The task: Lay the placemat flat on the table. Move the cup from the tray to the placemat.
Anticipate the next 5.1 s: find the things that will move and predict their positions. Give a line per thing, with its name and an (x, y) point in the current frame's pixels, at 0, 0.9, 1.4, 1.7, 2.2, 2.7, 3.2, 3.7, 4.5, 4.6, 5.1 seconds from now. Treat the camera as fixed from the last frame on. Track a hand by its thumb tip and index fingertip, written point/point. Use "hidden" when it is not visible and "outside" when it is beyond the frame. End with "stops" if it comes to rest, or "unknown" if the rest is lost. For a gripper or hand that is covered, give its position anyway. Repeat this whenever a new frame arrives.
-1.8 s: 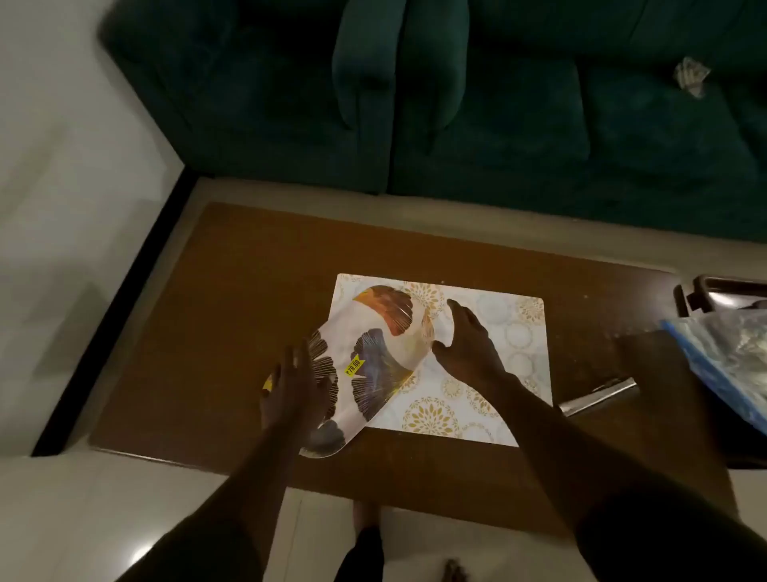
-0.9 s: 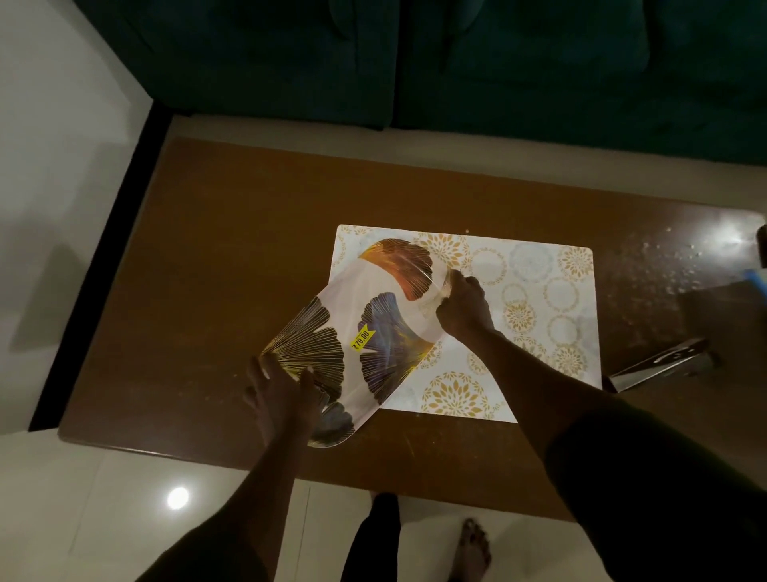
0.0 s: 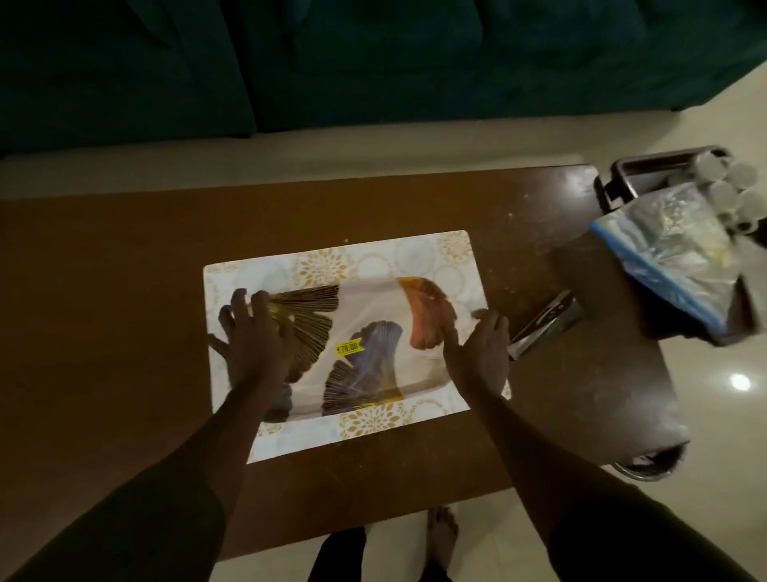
metal napkin holder: (545, 324) (521, 311) (523, 319) stops
white cup: (721, 196) (721, 196) (721, 196) (721, 196) (721, 196) (721, 196) (730, 198) (761, 195) (471, 216) (418, 242) (330, 319)
white cup: (750, 205) (750, 205) (750, 205) (750, 205) (750, 205) (750, 205) (750, 205) outside (546, 183) (494, 204) (395, 305)
left hand: (288, 320)/(265, 298) (468, 307)/(457, 273) (532, 279)/(508, 251) (566, 255)/(543, 225) (655, 232)/(642, 196) (746, 212)/(735, 181) (722, 213)/(725, 182) (766, 210)/(752, 171) (494, 222)/(444, 197) (440, 245)/(397, 221) (353, 317)/(314, 300)
right hand: (450, 326)/(477, 316) (514, 331)/(539, 292) (595, 270)/(614, 251) (648, 268)/(654, 258) (750, 267)/(764, 253) outside (739, 210)/(758, 196) outside (519, 204)/(536, 152) (473, 227)/(480, 187) (374, 304)/(388, 301)

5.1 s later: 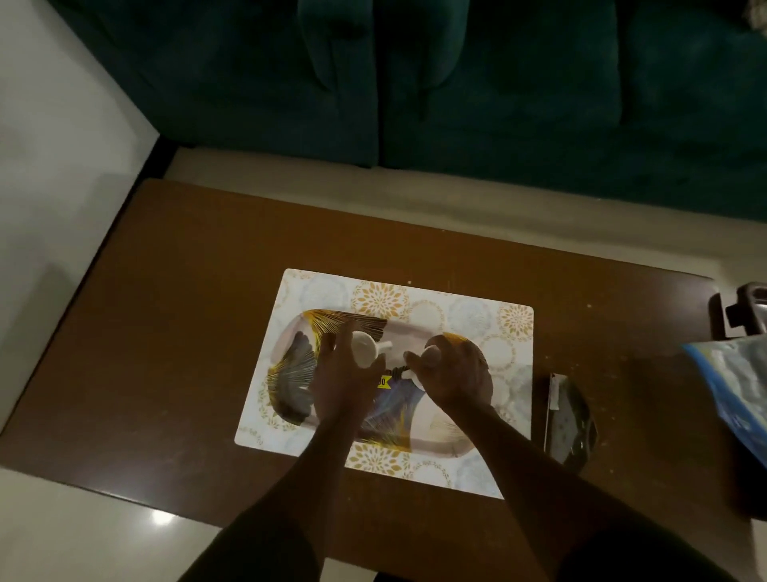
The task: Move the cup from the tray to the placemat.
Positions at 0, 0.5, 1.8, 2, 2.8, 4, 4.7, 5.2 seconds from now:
white cup: (429, 358) (426, 361) (409, 349) stops
white cup: outside outside outside outside outside outside (690, 290) (360, 365)
white cup: outside outside outside outside outside outside (764, 288) (465, 378)
left hand: (386, 355)/(358, 327) (376, 371)/(359, 326) (386, 362)/(365, 314) (373, 373)/(364, 306) (685, 331)/(671, 278) outside (732, 317)/(703, 250) (385, 380)/(356, 338)
right hand: (409, 349)/(427, 351) (408, 358)/(430, 328) (388, 368)/(422, 333) (388, 360)/(438, 318) (748, 351)/outside outside (743, 306)/outside (457, 412)/(467, 350)

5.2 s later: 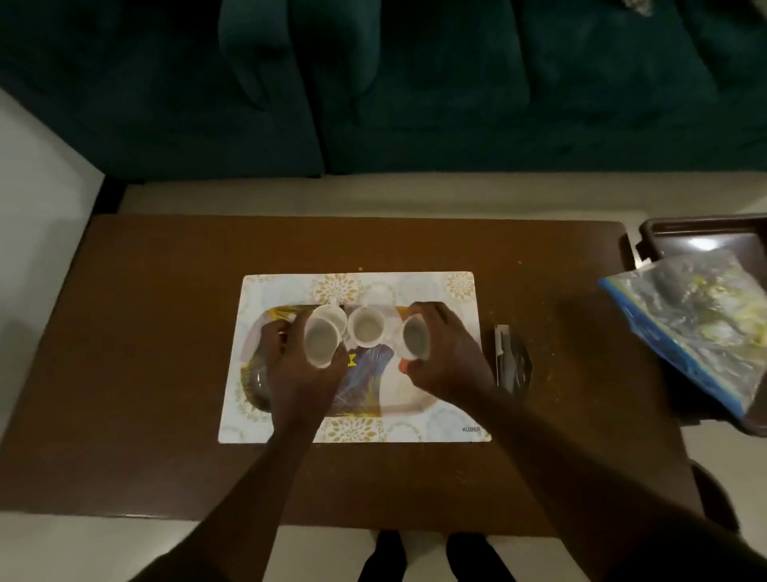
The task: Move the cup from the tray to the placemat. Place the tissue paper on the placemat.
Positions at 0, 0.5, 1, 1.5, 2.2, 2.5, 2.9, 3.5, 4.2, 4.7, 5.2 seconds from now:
white cup: (320, 341) (326, 376) (330, 378) (326, 371) (321, 368) stops
white cup: (415, 336) (385, 376) (388, 376) (373, 370) (363, 366) stops
folded white tissue paper: outside outside outside outside outside outside outside outside outside outside (752, 331)
left hand: (342, 348)/(311, 317) (354, 378)/(320, 357) (323, 403)/(323, 351) (341, 385)/(313, 357) (338, 386)/(295, 351) (322, 338)/(293, 318) (455, 303)/(432, 277) outside/(759, 294) outside outside (711, 278)/(697, 291)
right hand: (410, 365)/(410, 309) (390, 400)/(393, 336) (379, 397)/(400, 356) (368, 386)/(380, 350) (374, 388)/(384, 347) (415, 347)/(414, 321) (529, 314)/(526, 290) outside outside outside (755, 317)/(751, 310)

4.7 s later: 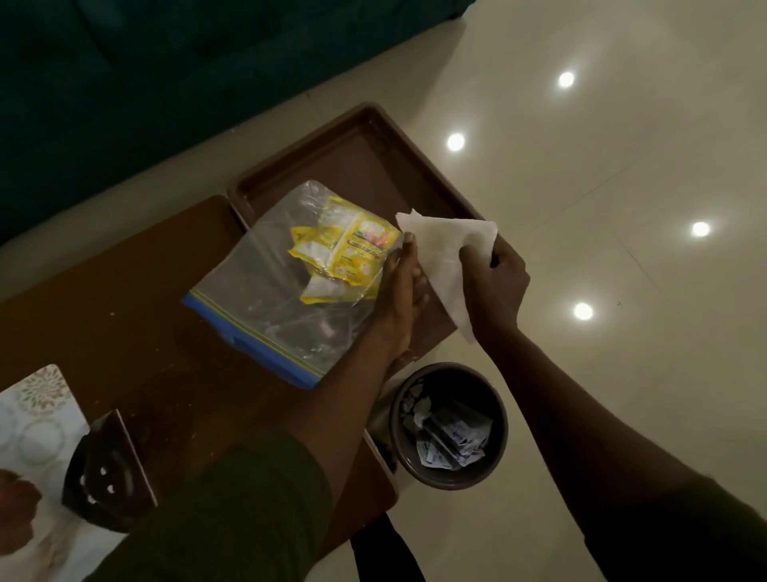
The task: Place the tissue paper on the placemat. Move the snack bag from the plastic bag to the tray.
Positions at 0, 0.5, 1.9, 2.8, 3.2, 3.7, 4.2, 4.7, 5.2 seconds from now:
metal napkin holder: (108, 475) (108, 475) (125, 500) (145, 497) stops
folded white tissue paper: (448, 258) (257, 324) (70, 474) (107, 526) stops
clear zip bag with blue seal: (294, 282) (294, 282) (294, 282) (294, 282) (306, 280) (309, 268) (167, 306) (151, 375) (169, 353)
yellow soya chunks packet: (348, 242) (348, 242) (348, 242) (348, 242) (348, 242) (348, 242) (348, 242) (348, 242) (231, 343)
left hand: (413, 237)/(429, 246) (208, 274)/(240, 278) (54, 441)/(77, 431) (96, 358)/(119, 326) (238, 318)/(216, 316) (275, 284)/(272, 281) (64, 279)/(144, 274) (59, 400)/(42, 394) (66, 398)/(46, 387)
right hand: (468, 251)/(462, 256) (243, 310)/(257, 293) (36, 524)/(70, 480) (113, 385)/(139, 393) (278, 328)/(289, 300) (267, 314)/(284, 289) (50, 322)/(92, 306) outside (138, 391)/(190, 326)

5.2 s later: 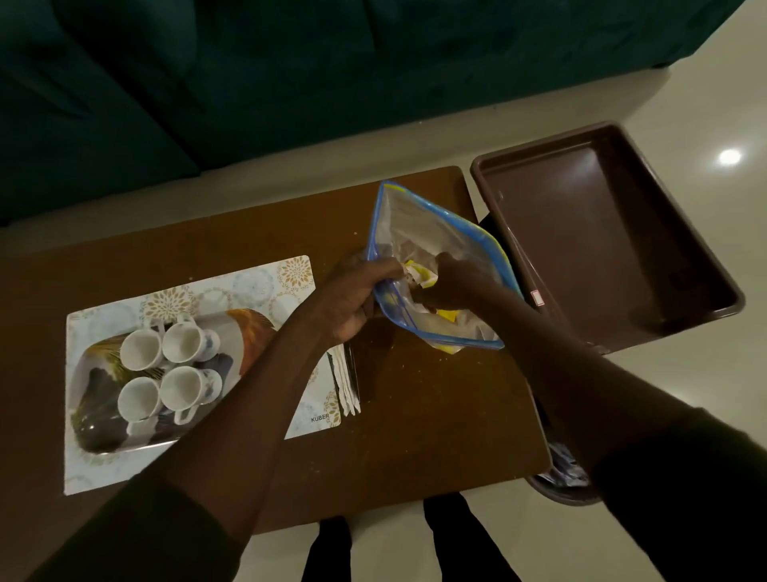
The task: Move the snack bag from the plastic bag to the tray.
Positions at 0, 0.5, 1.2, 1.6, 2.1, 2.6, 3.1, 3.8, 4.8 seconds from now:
clear zip bag with blue seal: (437, 270) (434, 280) (421, 259) (446, 261) (463, 259) (473, 254) (469, 259) (455, 265) (498, 259)
yellow soya chunks packet: (431, 288) (417, 280) (506, 165) (576, 220) (571, 248) (567, 273) (584, 274) stops
yellow soya chunks packet: (421, 279) (421, 279) (421, 279) (421, 279) (421, 279) (421, 279) (421, 279) (427, 261) (495, 233)
left hand: (404, 269)/(407, 256) (401, 284)/(407, 272) (389, 233)/(389, 224) (424, 227)/(431, 223) (451, 227)/(449, 220) (461, 227)/(468, 215) (450, 227)/(452, 225) (430, 256)/(441, 253) (463, 248)/(452, 230)
right hand: (405, 291)/(438, 258) (416, 295)/(433, 277) (549, 176)/(524, 161) (606, 226)/(594, 202) unknown

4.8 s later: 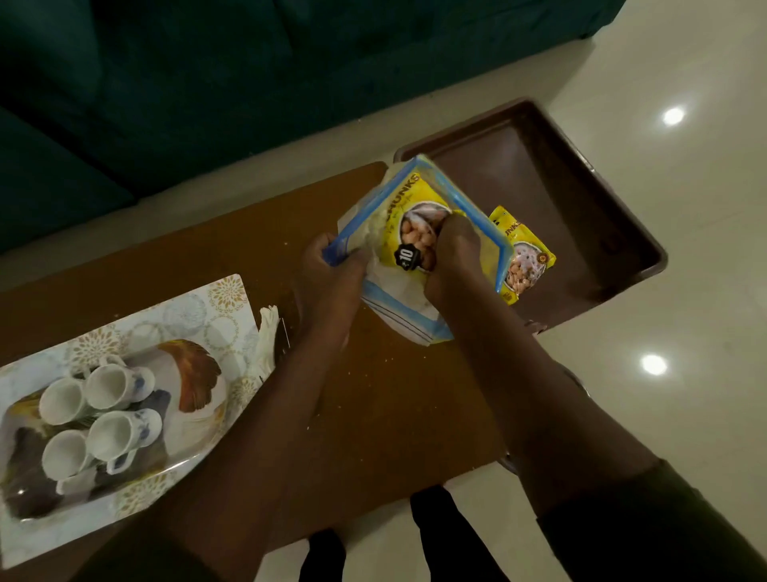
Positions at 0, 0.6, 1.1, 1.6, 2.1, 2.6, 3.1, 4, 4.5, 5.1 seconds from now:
clear zip bag with blue seal: (413, 252) (396, 261) (386, 268) (377, 274) (417, 241) (420, 241) (420, 236) (463, 275) (527, 299) (605, 316)
yellow soya chunks packet: (416, 226) (392, 249) (408, 220) (428, 186) (597, 249) (564, 217) (569, 213) stops
left hand: (367, 248)/(353, 230) (319, 264)/(328, 256) unknown
right hand: (436, 226)/(412, 218) (392, 263)/(386, 258) unknown

